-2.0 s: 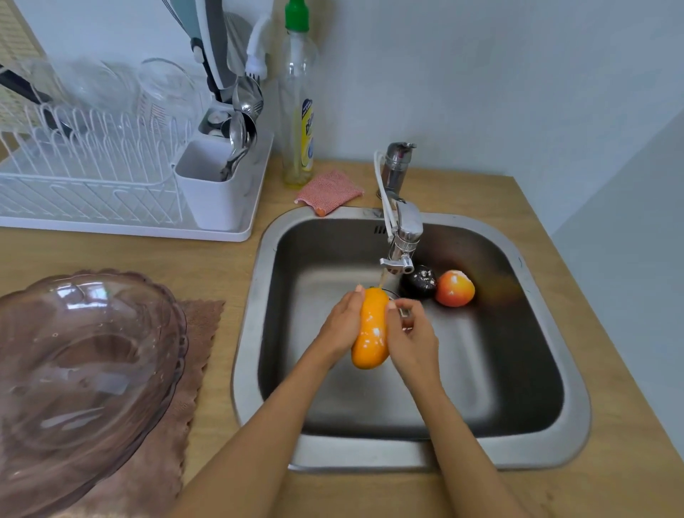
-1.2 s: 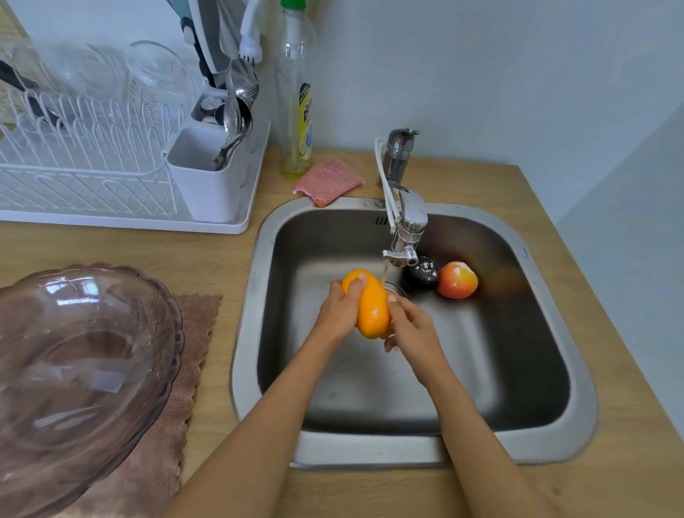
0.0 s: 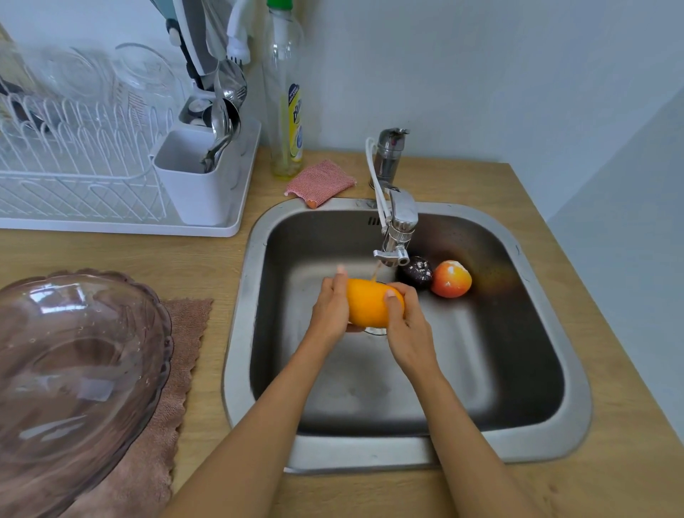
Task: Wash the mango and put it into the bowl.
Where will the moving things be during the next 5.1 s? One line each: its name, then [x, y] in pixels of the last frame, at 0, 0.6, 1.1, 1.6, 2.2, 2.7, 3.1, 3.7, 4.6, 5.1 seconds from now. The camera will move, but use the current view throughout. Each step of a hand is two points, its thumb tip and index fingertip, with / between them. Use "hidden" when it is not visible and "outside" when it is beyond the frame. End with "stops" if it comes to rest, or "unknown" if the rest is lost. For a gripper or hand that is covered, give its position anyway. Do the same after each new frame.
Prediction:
yellow-orange mango: [370, 303] [370, 302] [351, 294] [362, 308] [356, 301] [364, 312] [367, 312] [375, 322] [380, 316] [373, 328]
left hand: [343, 269]/[342, 277] [355, 273]/[346, 282] [336, 269]/[332, 276] [355, 275]/[372, 280] [345, 265]/[343, 279] [343, 270]/[353, 282] [346, 272]/[346, 272] [374, 290]/[377, 296] [373, 286]/[377, 282] [368, 291]/[363, 293]
right hand: [392, 292]/[385, 285] [405, 289]/[389, 289] [368, 300]/[373, 271] [371, 270]/[362, 258] [375, 301]/[381, 274] [369, 308]/[371, 286] [369, 303]/[380, 284] [365, 336]/[382, 297] [391, 301]/[387, 299] [391, 301]/[386, 295]

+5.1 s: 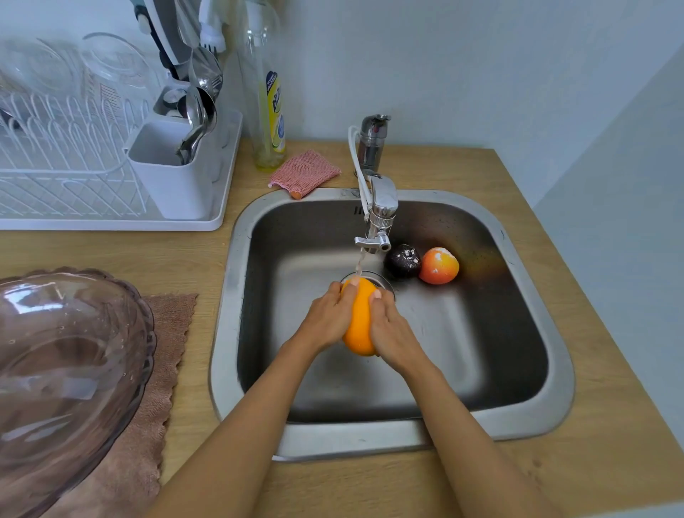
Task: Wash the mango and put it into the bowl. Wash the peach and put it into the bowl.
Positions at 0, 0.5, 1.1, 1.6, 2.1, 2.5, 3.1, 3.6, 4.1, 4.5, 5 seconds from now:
yellow-orange mango: [361, 316] [364, 301] [356, 314] [348, 340] [344, 341] [342, 336] [132, 292] [13, 374] outside outside outside
left hand: [355, 280]/[351, 283] [363, 290]/[342, 268] [343, 276]/[339, 285] [330, 304]/[325, 308] [318, 319]/[321, 319] [315, 313]/[319, 315] [56, 275]/[75, 279] outside outside [136, 279]/[149, 273] [342, 343]/[324, 308]
right hand: [378, 288]/[374, 283] [384, 279]/[374, 282] [371, 289]/[368, 281] [360, 322]/[368, 315] [356, 342]/[360, 326] [352, 333]/[356, 321] [127, 270]/[154, 266] [1, 369]/[33, 349] [18, 348]/[55, 328] [225, 276]/[223, 278] [421, 305]/[425, 305]

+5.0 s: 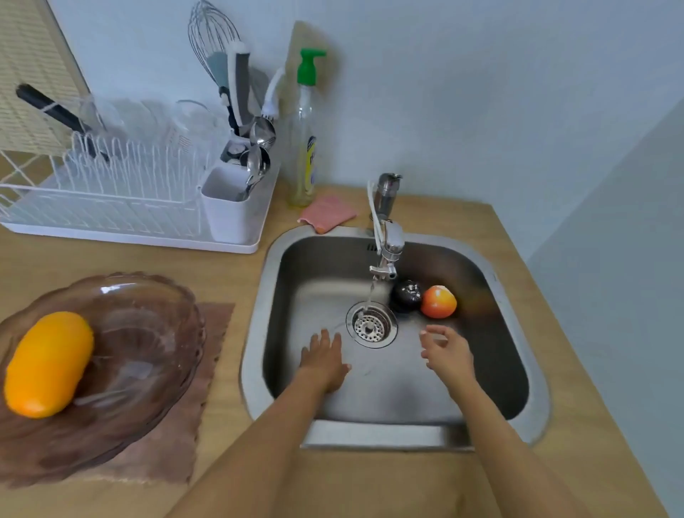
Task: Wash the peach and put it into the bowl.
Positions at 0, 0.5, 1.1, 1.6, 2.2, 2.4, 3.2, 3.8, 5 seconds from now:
red and yellow peach: [438, 302] [439, 300] [448, 314] [368, 336] [368, 331] [365, 329] [357, 326] [359, 319] [362, 331]
left hand: [349, 361]/[334, 330] [340, 380]/[335, 338] [341, 382]/[335, 339] [346, 318]/[350, 322] [366, 313]/[361, 313] [362, 306]/[360, 315] [349, 305]/[345, 314] [338, 306]/[353, 330] [347, 308]/[351, 327]
right hand: [420, 332]/[424, 333] [431, 299]/[459, 302] [441, 312]/[470, 312] [365, 348]/[381, 321] [382, 319]/[378, 313] [381, 319]/[373, 312] [368, 307]/[362, 306] [374, 299]/[363, 296] [378, 307]/[367, 317]

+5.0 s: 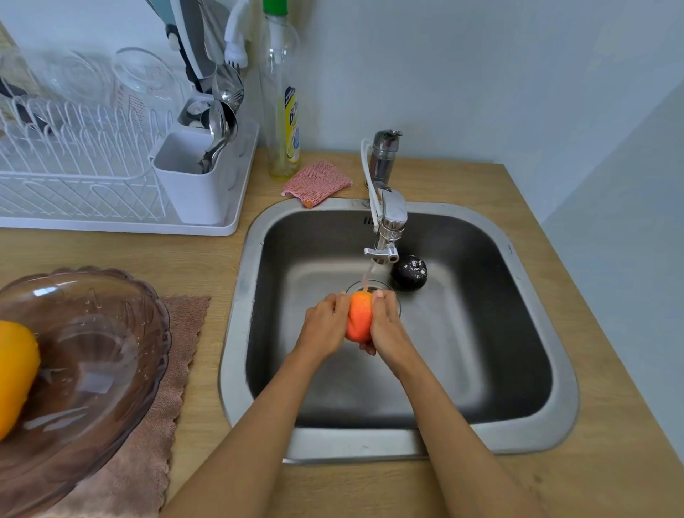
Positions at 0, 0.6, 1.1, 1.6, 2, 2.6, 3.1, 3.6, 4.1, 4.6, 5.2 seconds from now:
red and yellow peach: [360, 317] [359, 318] [365, 309] [359, 311] [363, 308] [356, 317] [357, 318] [367, 310] [358, 308] [359, 313] [354, 347]
left hand: [342, 293]/[347, 314] [343, 286]/[350, 319] [351, 295]/[358, 289] [342, 287]/[344, 301] [357, 290]/[356, 292] [348, 284]/[350, 299] [352, 289]/[355, 308] [362, 287]/[363, 289] [354, 294]/[349, 289] [347, 288]/[347, 296] [330, 325]/[334, 331]
right hand: [377, 291]/[366, 302] [377, 294]/[362, 295] [367, 298]/[368, 294] [358, 301]/[359, 285] [378, 291]/[365, 282] [370, 296]/[356, 297] [376, 296]/[362, 304] [386, 295]/[370, 290] [373, 293]/[360, 292] [368, 298]/[368, 289] [367, 350]/[363, 325]

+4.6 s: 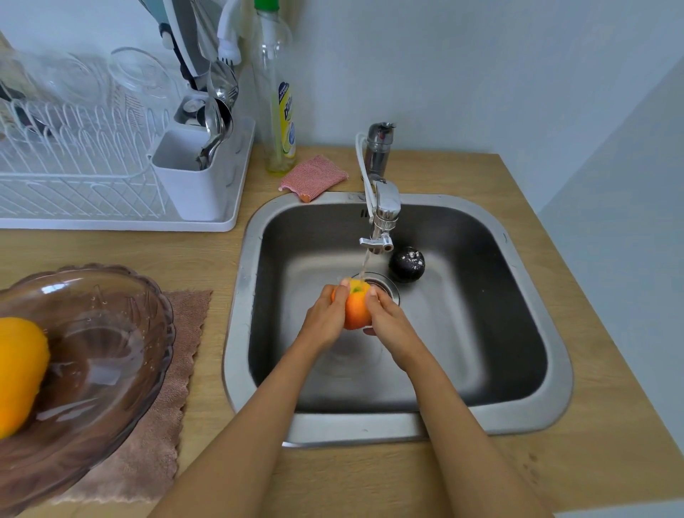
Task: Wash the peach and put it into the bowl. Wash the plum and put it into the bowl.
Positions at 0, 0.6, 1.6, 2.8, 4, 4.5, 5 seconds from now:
red and yellow peach: [358, 304] [354, 338] [332, 323] [97, 312] [86, 316] stops
left hand: [345, 279]/[346, 288] [329, 316]/[334, 322] [303, 307]/[303, 309] [57, 342]/[40, 307] [286, 314]/[277, 291] [335, 353]/[324, 313] [331, 356]/[324, 315]
right hand: [366, 289]/[366, 281] [367, 340]/[362, 315] [343, 333]/[343, 309] [102, 311]/[124, 285] [341, 305]/[336, 309] [411, 292]/[434, 282] [387, 272]/[416, 253]

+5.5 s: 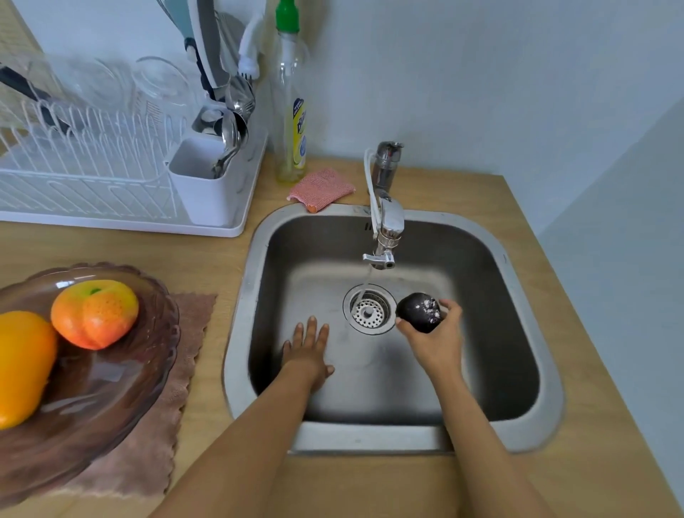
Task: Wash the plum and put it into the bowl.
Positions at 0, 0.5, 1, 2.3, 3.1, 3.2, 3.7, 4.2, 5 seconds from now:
dark purple plum: [420, 312] [367, 336] [347, 309] [353, 318] [355, 316] [351, 315] [354, 314] [355, 314] [351, 322]
left hand: [329, 366]/[323, 323] [339, 306]/[344, 316] [330, 287]/[340, 299] [347, 298]/[350, 294] [351, 296]/[352, 298] [341, 288]/[344, 305] [351, 293]/[355, 300] [347, 293]/[352, 303] [345, 289]/[349, 302]
right hand: [397, 320]/[436, 300] [355, 361]/[373, 317] [365, 302]/[359, 299] [361, 295]/[364, 309] [372, 295]/[357, 313] [361, 300]/[355, 302] [369, 295]/[359, 299] [371, 294]/[357, 308] [362, 298]/[349, 304]

